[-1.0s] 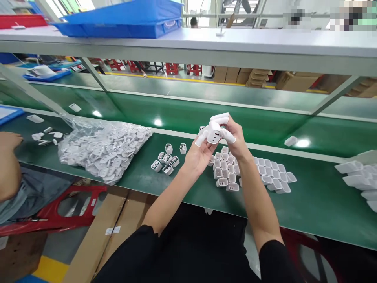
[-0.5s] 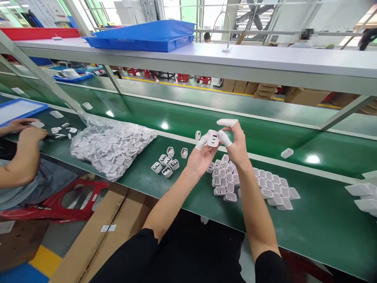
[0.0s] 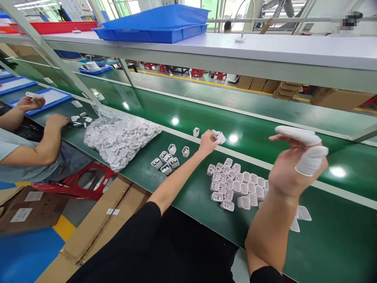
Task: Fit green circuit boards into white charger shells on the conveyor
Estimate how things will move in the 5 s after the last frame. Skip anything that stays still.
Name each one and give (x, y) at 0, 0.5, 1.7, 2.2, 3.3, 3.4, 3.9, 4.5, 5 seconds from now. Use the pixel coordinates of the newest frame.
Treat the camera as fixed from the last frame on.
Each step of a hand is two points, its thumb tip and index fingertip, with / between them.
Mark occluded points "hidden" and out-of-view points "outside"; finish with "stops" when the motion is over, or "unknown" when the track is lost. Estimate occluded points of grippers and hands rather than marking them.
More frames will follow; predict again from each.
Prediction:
white charger shell with circuit board: (220, 138) (211, 131) (174, 116) stops
white charger shell: (296, 174) (296, 174) (234, 142) (228, 128) (257, 145) (245, 137) (229, 148) (211, 159) (206, 160)
left hand: (223, 137)/(220, 136) (215, 133)/(213, 128) (237, 152)/(235, 145) (234, 138)/(228, 132) (249, 154)/(247, 144) (239, 143)/(240, 134) (225, 149)/(224, 146) (213, 164)/(213, 157) (212, 156)/(211, 148)
right hand: (315, 147)/(286, 131) (353, 148)/(313, 134) (237, 142)/(242, 138) (235, 156)/(234, 157) (243, 150)/(254, 161) (259, 145)/(272, 161) (301, 166)/(307, 172) (280, 189)/(278, 195) (348, 184)/(344, 190)

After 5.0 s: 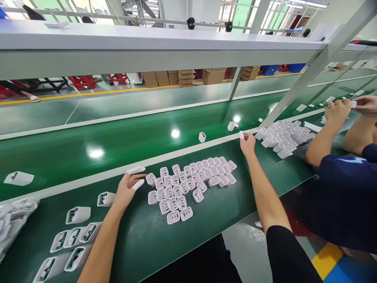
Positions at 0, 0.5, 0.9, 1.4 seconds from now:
white charger shell: (232, 126) (232, 126) (232, 126) (220, 125)
left hand: (146, 179)/(142, 169) (198, 143)/(199, 136) (208, 135)/(211, 127) (207, 133)/(209, 128)
right hand: (239, 130)/(240, 134) (229, 129)/(232, 125) (223, 132)/(221, 126) (216, 132)/(219, 131)

